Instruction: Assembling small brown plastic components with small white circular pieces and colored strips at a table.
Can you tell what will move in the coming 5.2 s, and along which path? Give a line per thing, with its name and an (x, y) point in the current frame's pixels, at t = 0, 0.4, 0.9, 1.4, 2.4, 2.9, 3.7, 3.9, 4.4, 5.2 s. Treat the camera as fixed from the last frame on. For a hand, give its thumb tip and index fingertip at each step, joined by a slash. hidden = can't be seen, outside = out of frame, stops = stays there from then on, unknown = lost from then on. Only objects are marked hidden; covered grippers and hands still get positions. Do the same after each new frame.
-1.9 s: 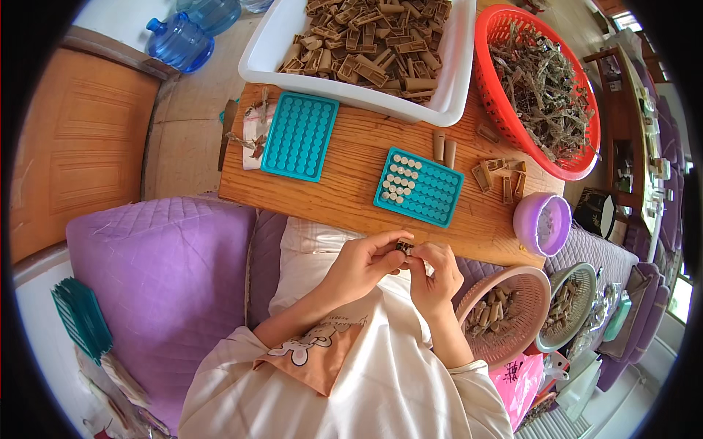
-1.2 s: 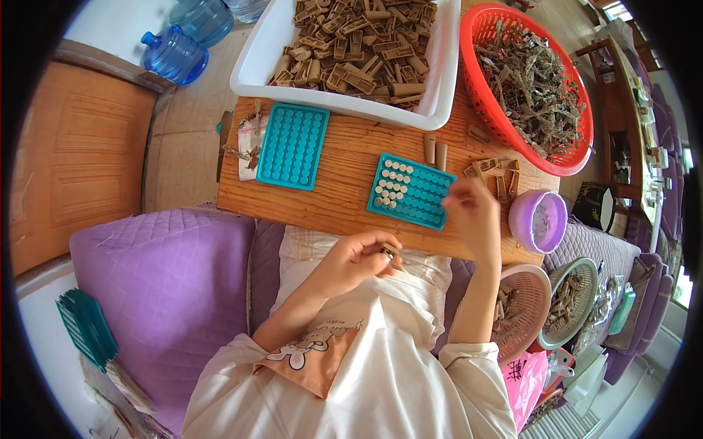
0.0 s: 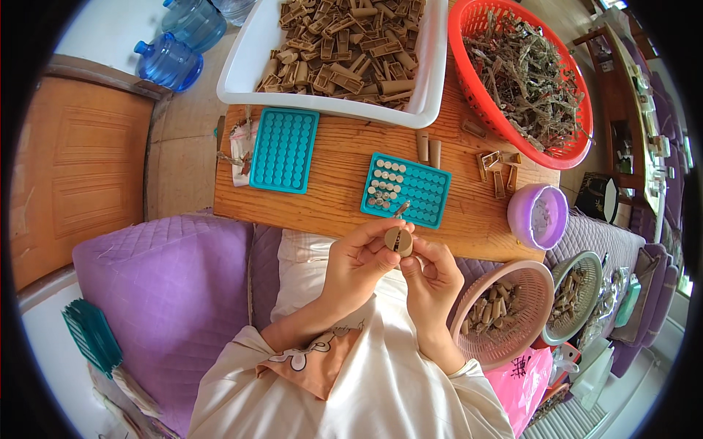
brown plastic shell half with batteries: (392, 239) (391, 254) (372, 229) (358, 221) (413, 247) (416, 262) (418, 267) (421, 270) hidden hidden
brown plastic cover half: (404, 244) (398, 257) (382, 229) (368, 221) (420, 248) (423, 262) (425, 268) (428, 271) hidden hidden
camouflage ribbon strip: (402, 209) (406, 226) (390, 200) (390, 202) hidden hidden hidden hidden hidden hidden
left hand: (395, 259)/(397, 220) (391, 272)/(409, 249) (356, 230)/(389, 224) (329, 206)/(374, 211) (401, 226)/(428, 232) (407, 243)/(428, 245) (418, 252)/(430, 255) (424, 253)/(435, 262) (355, 85)/(364, 71) (342, 78)/(342, 76)
right hand: (399, 258)/(409, 242) (369, 273)/(389, 252) (416, 266)/(422, 238) (531, 209)/(536, 202) (439, 229)/(439, 229) (433, 247)/(434, 243) (435, 257)/(438, 254) (438, 262)/(438, 251) (526, 301)/(522, 297) (559, 91)/(561, 86)

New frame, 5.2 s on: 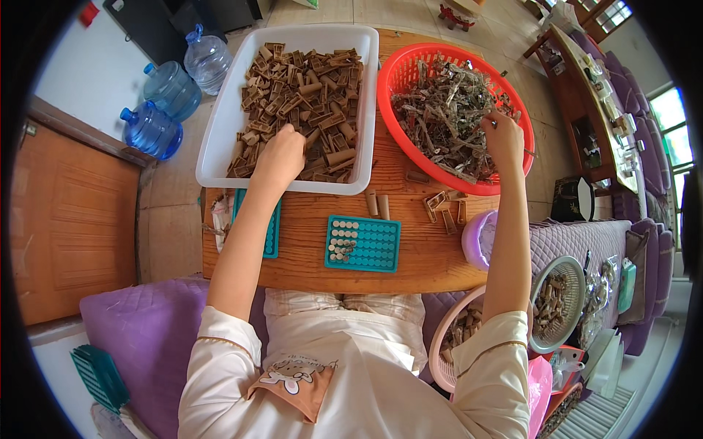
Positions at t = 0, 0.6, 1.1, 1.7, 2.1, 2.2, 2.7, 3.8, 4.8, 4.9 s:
brown plastic shell half: hidden (303, 122) (308, 124) (298, 125) (300, 125) (299, 127) (299, 123) (294, 124) (340, 288) (334, 289)
camouflage ribbon strip with metal part: (497, 119) (533, 106) (573, 43) (506, 77) (510, 108) (503, 102) hidden hidden (400, 264) (368, 287)
left hand: (298, 153)/(298, 151) (307, 131)/(301, 120) (309, 129)/(296, 123) (312, 123)/(299, 123) (311, 123)/(302, 123) (311, 124)/(301, 124) (309, 122)/(301, 121) (309, 121)/(301, 119) (376, 294)/(367, 274) (369, 297)/(358, 268)
right hand: (493, 119)/(495, 113) (565, 135)/(565, 118) (627, 66)/(625, 50) (544, 88)/(534, 86) (528, 107)/(522, 89) (527, 111)/(518, 89) (530, 109)/(519, 90) (515, 76)/(504, 57) (380, 281)/(378, 276) (379, 284)/(377, 277)

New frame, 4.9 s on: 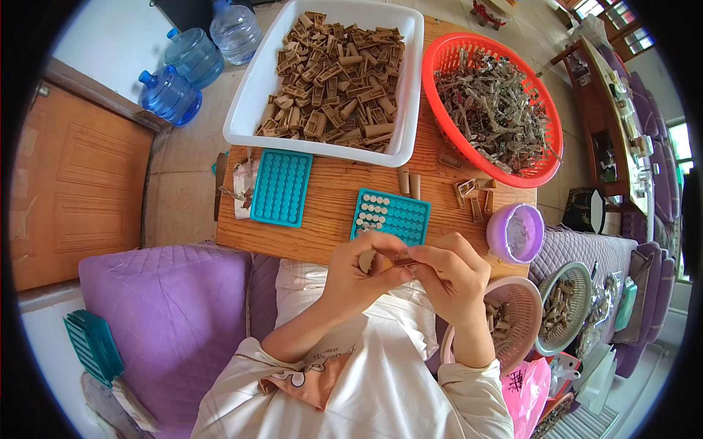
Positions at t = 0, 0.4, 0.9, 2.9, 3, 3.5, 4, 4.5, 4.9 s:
brown plastic shell half: (370, 261) (371, 257) (382, 271) (334, 250) (334, 250) (343, 256) (352, 263) (354, 273) (353, 270)
camouflage ribbon strip with metal part: (406, 261) (395, 266) (393, 275) hidden hidden hidden hidden hidden hidden
white button cell: hidden hidden (385, 201) (385, 201) (385, 200) (383, 205) (373, 244) (351, 268) (349, 267)
left hand: (406, 273)/(397, 241) (360, 271)/(368, 237) (376, 287)/(382, 251) (330, 249)/(331, 226) (329, 247)/(332, 225) unknown
right hand: (417, 260)/(420, 251) (389, 280)/(411, 266) (384, 287)/(406, 278) (397, 210)/(397, 197) (396, 202)/(394, 192) (394, 209)/(393, 200) (382, 244)/(382, 239) (381, 243)/(381, 232) (393, 220)/(394, 215)

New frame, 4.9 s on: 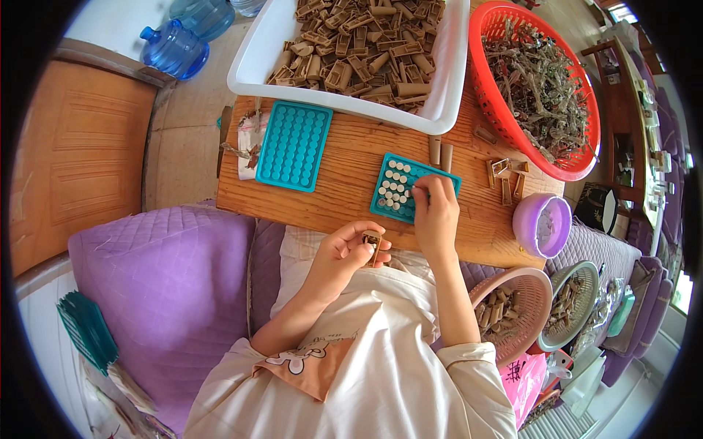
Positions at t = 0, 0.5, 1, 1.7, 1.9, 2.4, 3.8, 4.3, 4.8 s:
brown plastic shell half: (371, 247) (388, 247) (395, 251) (384, 247) (391, 246) (411, 255) (409, 266) (396, 237) (395, 211)
brown plastic cover half: (490, 175) (490, 175) (490, 175) (490, 175) (490, 175) (490, 175) (490, 175) (480, 161) (469, 148)
white button cell: (412, 189) (393, 249) (396, 253) (383, 253) (390, 250) hidden hidden (397, 241) (399, 212)
white button cell: hidden (407, 192) (407, 192) (411, 197) (417, 230) (418, 260) hidden (398, 236) (399, 206)
left hand: (371, 244)/(380, 228) (387, 254)/(394, 233) (394, 261)/(399, 237) (383, 253)/(392, 240) (392, 253)/(398, 236) (410, 267)/(413, 240) (410, 277)/(415, 261) (395, 245)/(407, 229) (383, 205)/(395, 183)
right hand: (418, 192)/(420, 187) (393, 249)/(400, 248) (403, 251)/(408, 253) (417, 200)/(418, 191) (419, 232)/(423, 225) (416, 260)/(427, 261) (414, 270)/(417, 240) (490, 152)/(488, 145) (469, 166)/(475, 151)

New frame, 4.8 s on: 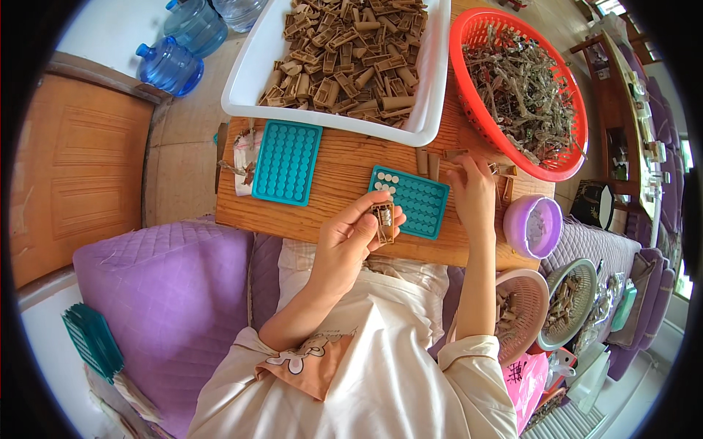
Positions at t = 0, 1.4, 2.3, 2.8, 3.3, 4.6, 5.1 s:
brown plastic shell half: (383, 222) (383, 247) (398, 247) (402, 242) (384, 246) (383, 232) (397, 257)
brown plastic cover half: (456, 156) (412, 252) (413, 249) (414, 246) (396, 249) (393, 230) (404, 259)
camouflage ribbon strip with metal part: hidden (373, 206) (381, 209) (383, 208) (391, 210) hidden (384, 217)
left hand: (372, 216)/(383, 194) (379, 263)/(384, 221) (402, 265)/(401, 225) (409, 265)/(408, 222) (391, 264)/(405, 240) (366, 228)/(386, 207) (376, 242)/(407, 233)
right hand: (457, 174)/(462, 159) (413, 265)/(422, 235) (404, 264)/(412, 242) (406, 260)/(416, 240) (374, 261)/(382, 248) (557, 224)/(555, 218) (435, 239)/(434, 232)

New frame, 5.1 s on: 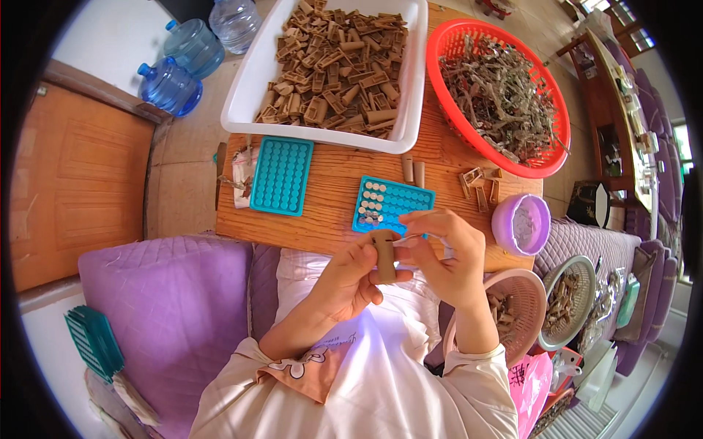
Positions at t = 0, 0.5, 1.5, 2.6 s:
brown plastic shell half: (383, 257) (386, 261) (397, 260) hidden
brown plastic cover half: (388, 256) (391, 260) (403, 259) hidden
left hand: (362, 242)/(392, 234) (365, 240)/(398, 242) (392, 247)/(414, 245) (327, 190)/(335, 170)
right hand: (417, 237)/(414, 229) (413, 238)/(412, 237) (413, 246)/(414, 241) (513, 317)/(515, 309)

